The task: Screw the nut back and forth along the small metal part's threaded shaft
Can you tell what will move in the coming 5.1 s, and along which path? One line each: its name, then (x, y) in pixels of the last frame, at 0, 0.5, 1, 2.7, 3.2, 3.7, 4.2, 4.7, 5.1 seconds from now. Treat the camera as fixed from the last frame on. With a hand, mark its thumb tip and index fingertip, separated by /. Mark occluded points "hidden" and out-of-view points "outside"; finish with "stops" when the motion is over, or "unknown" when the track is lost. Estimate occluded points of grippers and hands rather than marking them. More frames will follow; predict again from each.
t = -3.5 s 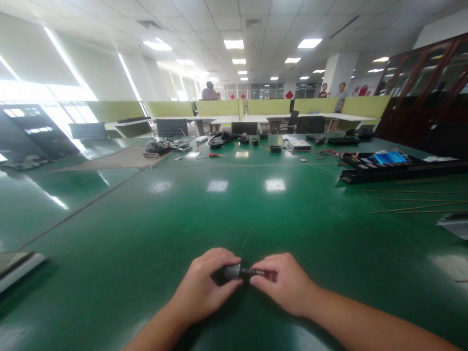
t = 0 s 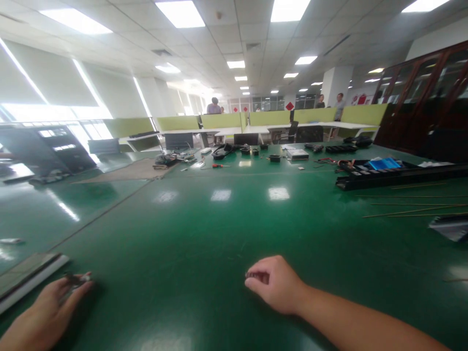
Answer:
metal part with threaded shaft: hidden hidden hidden hidden hidden (166, 229) (239, 272) (245, 278) (246, 279)
right hand: (247, 282)/(246, 286) (248, 268)/(257, 288) (245, 280)/(240, 284) (241, 291)/(240, 307) (241, 296)/(240, 306) (248, 263)/(248, 268) (258, 290)/(252, 256) (260, 291)/(251, 276) (257, 289)/(251, 282)

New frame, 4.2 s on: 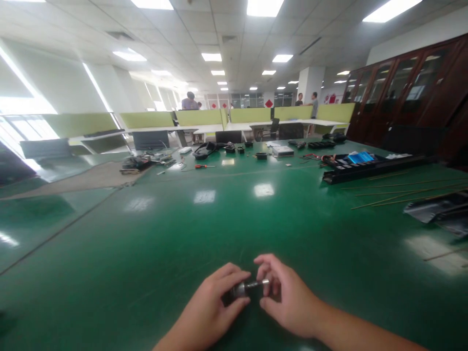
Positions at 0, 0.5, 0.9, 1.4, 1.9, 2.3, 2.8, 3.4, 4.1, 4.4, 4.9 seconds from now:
metal part with threaded shaft: (244, 288) (250, 293) (252, 293) (252, 294) (252, 294) (251, 294) (251, 293) (250, 294) (249, 292) stops
left hand: (247, 296)/(256, 281) (250, 299)/(254, 289) (251, 302)/(255, 292) (252, 302)/(256, 292) (252, 303)/(256, 290) (250, 302)/(256, 291) (250, 302)/(256, 290) (249, 302)/(255, 289) (248, 300)/(254, 287) stops
right hand: (266, 303)/(255, 266) (268, 303)/(256, 288) (265, 302)/(258, 295) (260, 301)/(258, 298) (260, 299)/(259, 299) (260, 298)/(259, 299) (261, 297)/(260, 299) stops

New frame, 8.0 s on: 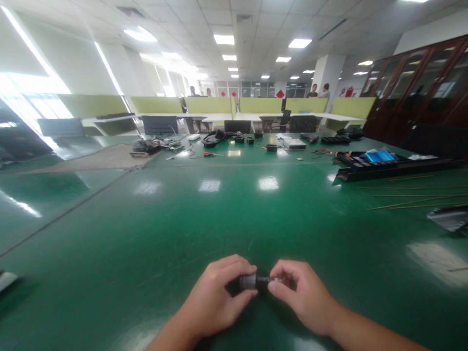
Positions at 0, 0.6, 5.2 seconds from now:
right hand: (269, 285)/(273, 290) (268, 286)/(272, 290) (258, 306)/(261, 328)

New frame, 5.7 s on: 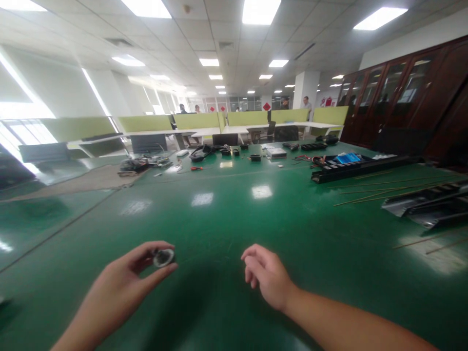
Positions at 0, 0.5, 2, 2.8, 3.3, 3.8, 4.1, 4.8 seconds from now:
metal part with threaded shaft: hidden (229, 274) (231, 287) stops
right hand: (245, 260)/(241, 264) (245, 283)/(240, 265) (241, 296)/(236, 290) (240, 294)/(237, 292) stops

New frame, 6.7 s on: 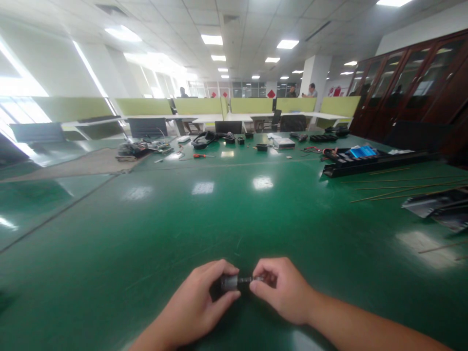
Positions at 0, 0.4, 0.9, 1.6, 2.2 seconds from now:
metal part with threaded shaft: (235, 282) (234, 282) (231, 281) (229, 276) (228, 273)
left hand: (232, 292)/(236, 276) (231, 291)/(235, 276) (229, 289)/(232, 275) (228, 284)/(230, 271) (228, 282)/(233, 266)
right hand: (252, 286)/(255, 291) (251, 284)/(257, 292) (251, 283)/(257, 292) (252, 278)/(258, 288) (253, 276)/(259, 288)

